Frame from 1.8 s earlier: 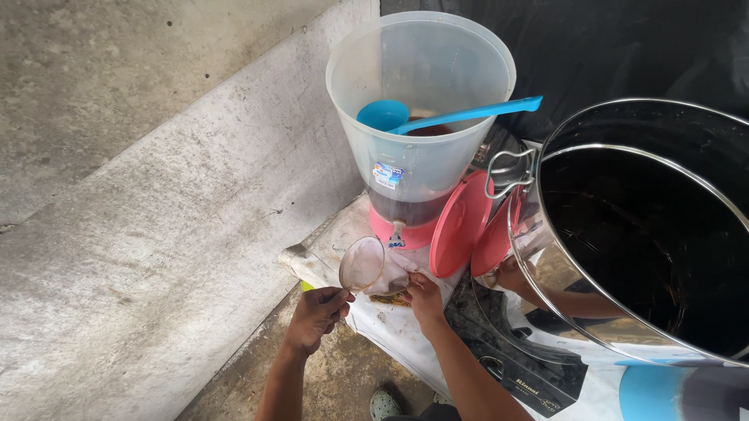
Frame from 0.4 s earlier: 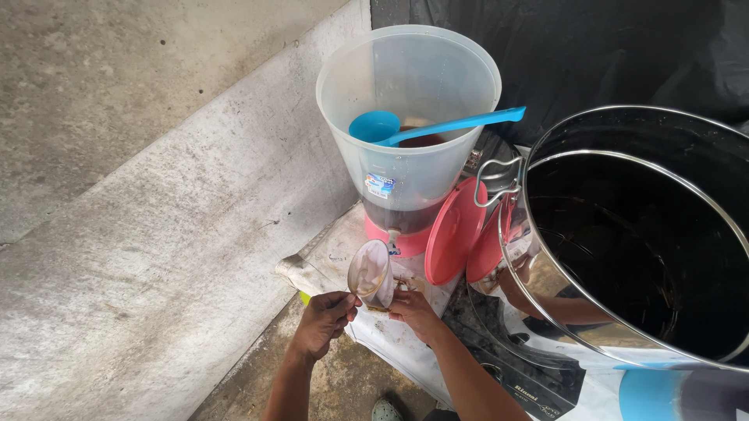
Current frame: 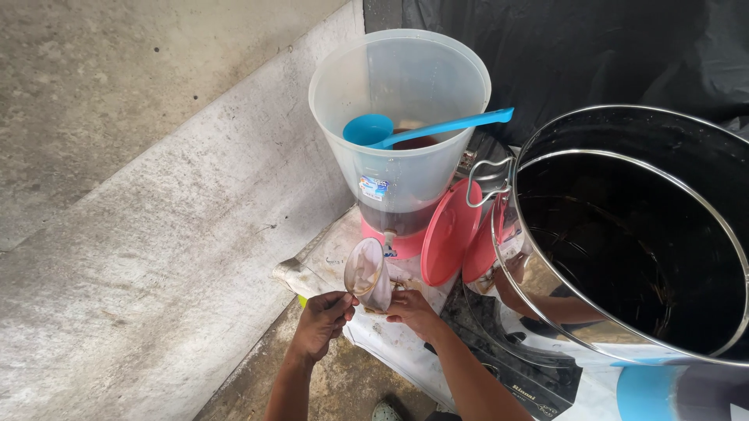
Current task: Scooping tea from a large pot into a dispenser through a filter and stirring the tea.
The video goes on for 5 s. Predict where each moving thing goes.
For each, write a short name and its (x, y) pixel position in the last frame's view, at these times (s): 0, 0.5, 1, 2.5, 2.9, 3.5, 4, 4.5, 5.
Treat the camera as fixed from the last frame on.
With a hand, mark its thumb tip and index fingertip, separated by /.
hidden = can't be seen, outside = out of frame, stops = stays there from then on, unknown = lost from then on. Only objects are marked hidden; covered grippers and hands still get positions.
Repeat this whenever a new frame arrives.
white cloth tea filter with wire rim: (367, 271) (349, 269) (334, 284) (343, 281) (340, 281) (381, 300) (379, 293) (384, 296) (385, 291)
left hand: (352, 295)/(359, 304) (333, 298)/(340, 305) (310, 309)/(317, 318) (320, 307)/(327, 317) (318, 308)/(324, 316) (355, 321)/(352, 334) (354, 319)/(351, 333) (351, 323)/(361, 330) (360, 318)/(358, 334)
right hand: (378, 307)/(374, 304) (396, 284)/(393, 283) (408, 287)/(409, 284) (392, 288)/(394, 287) (399, 286)/(402, 284) (416, 277)/(398, 278) (401, 278)/(402, 283) (405, 283)/(405, 283) (406, 275)/(404, 271)

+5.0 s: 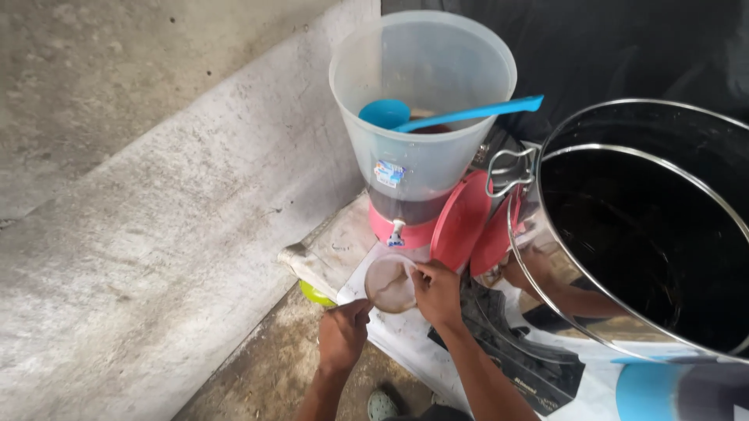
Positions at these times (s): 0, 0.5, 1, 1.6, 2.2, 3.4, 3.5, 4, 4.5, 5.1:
white cloth tea filter with wire rim: (391, 283) (390, 282) (373, 275) (363, 277) (359, 278) (349, 279) (349, 279) (350, 276) stops
left hand: (365, 308)/(363, 325) (362, 307)/(366, 322) (351, 303)/(355, 314) (341, 306)/(347, 313) (338, 307)/(344, 313) (328, 310)/(333, 315) (328, 310)/(333, 314) (330, 307)/(336, 311) (337, 307)/(342, 311) (340, 304)/(342, 314)
right hand: (412, 268)/(410, 263) (411, 267)/(408, 261) (410, 287)/(402, 284) (402, 283)/(407, 281) (410, 283)/(409, 281) (410, 276)/(410, 273) (406, 275)/(405, 273) (396, 282)/(396, 276) (396, 297)/(398, 282) (381, 313)/(395, 295)

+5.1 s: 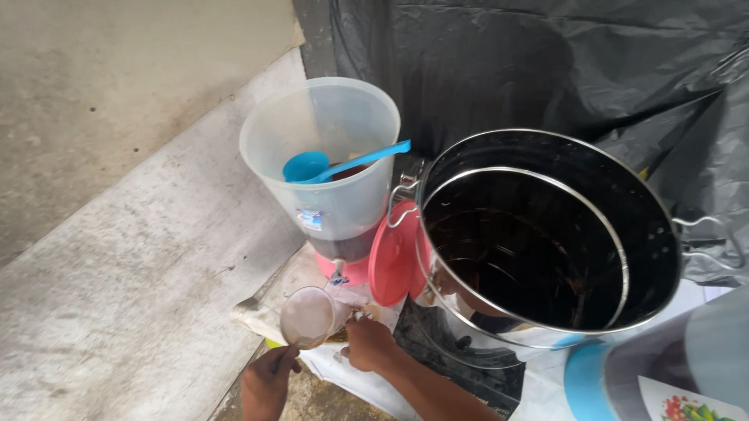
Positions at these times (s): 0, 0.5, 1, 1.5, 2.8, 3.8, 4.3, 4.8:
white cloth tea filter with wire rim: (309, 317) (317, 309) (314, 316) (316, 300) (330, 319) (312, 307) (256, 180) (274, 127)
left hand: (295, 350)/(299, 359) (305, 342)/(311, 355) (312, 355)/(316, 362) (314, 344)/(315, 338) (326, 357)/(330, 355) (312, 353)/(317, 347) (250, 259)/(264, 250) (264, 196)/(276, 188)
right hand: (341, 352)/(353, 331) (370, 336)/(349, 307) (350, 338)/(354, 307) (373, 313)/(341, 282) (363, 300)/(351, 276) (341, 298)/(338, 280) (333, 140)/(342, 127) (370, 148)/(380, 150)

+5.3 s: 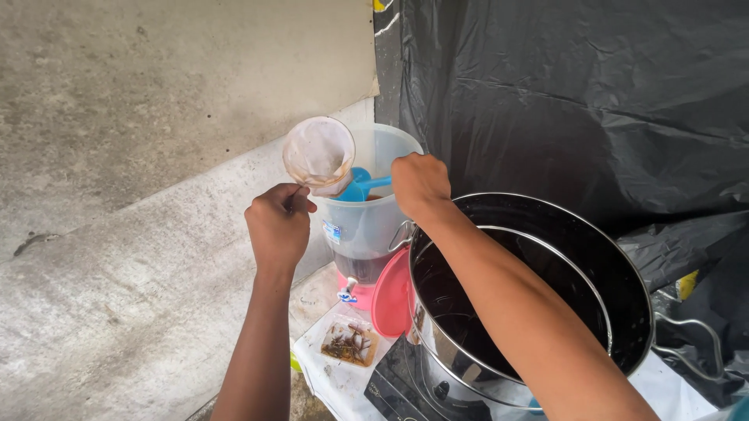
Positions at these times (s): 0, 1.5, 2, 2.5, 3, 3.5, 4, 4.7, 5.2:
white cloth tea filter with wire rim: (320, 153) (339, 151) (329, 155) (337, 155) (332, 155) (314, 141) (327, 153) (265, 216) (262, 300)
blue plastic ladle: (376, 182) (418, 146) (409, 163) (390, 166) (390, 169) (366, 194) stops
left hand: (299, 195)/(308, 194) (317, 186)/(322, 182) (308, 191)/(313, 188) (318, 193)/(325, 189) (311, 192)/(317, 191) (297, 184)/(304, 182) (306, 194)/(313, 193) (246, 271)/(251, 264) (246, 351)/(246, 344)
right hand: (411, 177)/(409, 188) (467, 175)/(458, 160) (458, 184)/(452, 170) (419, 189)/(423, 180) (419, 186)/(425, 188) (387, 180)/(387, 193) (375, 172)/(404, 176) (300, 232)/(306, 208) (290, 317)/(297, 290)

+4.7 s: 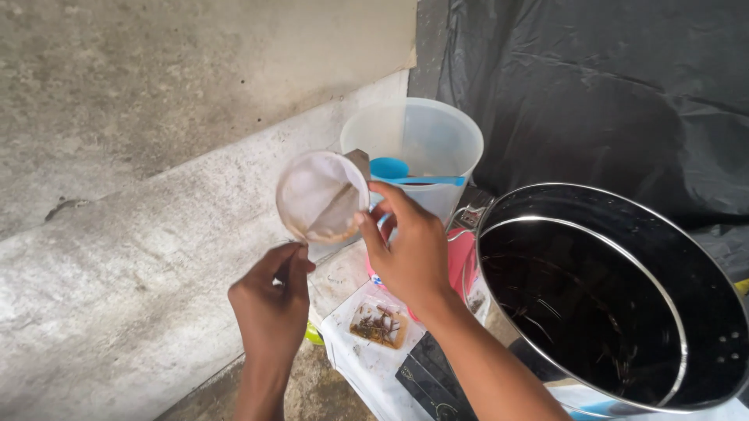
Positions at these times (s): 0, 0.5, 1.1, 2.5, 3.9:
white cloth tea filter with wire rim: (322, 196) (309, 283) (356, 311) (377, 330) hidden
left hand: (301, 254)/(304, 246) (291, 333)/(291, 325) (337, 338)/(342, 341) (352, 328)/(356, 331) (338, 305)/(336, 296)
right hand: (360, 216)/(367, 190) (339, 302)/(345, 275) (375, 321)/(378, 313) (360, 345)/(375, 337) (362, 312)/(362, 306)

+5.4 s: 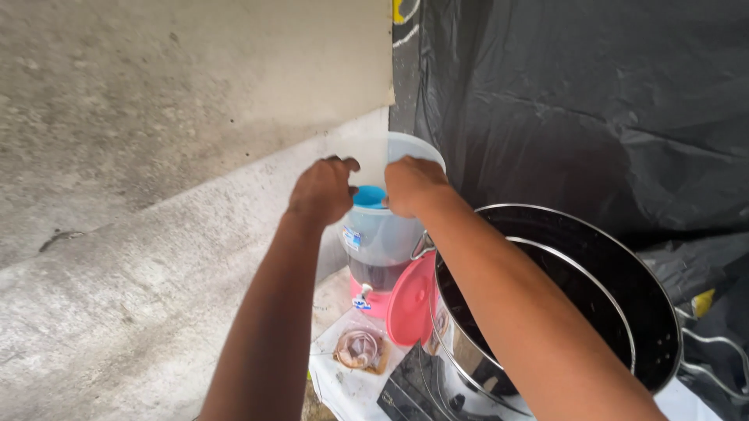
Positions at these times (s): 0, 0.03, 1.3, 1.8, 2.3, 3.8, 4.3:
blue plastic ladle: (376, 199) (376, 199) (410, 167) (450, 158) (565, 199) (528, 329) (529, 348)
left hand: (352, 185)/(357, 172) (349, 188)/(357, 174) (339, 206)/(345, 203) (368, 200)/(377, 195) (420, 228)/(402, 239) (421, 223)/(421, 240) (416, 223)/(421, 235)
right hand: (387, 197)/(396, 192) (387, 197)/(398, 192) (472, 185)/(455, 176) (525, 185)/(512, 170) (712, 235)/(682, 241) (574, 328)/(581, 344) (575, 339)/(585, 349)

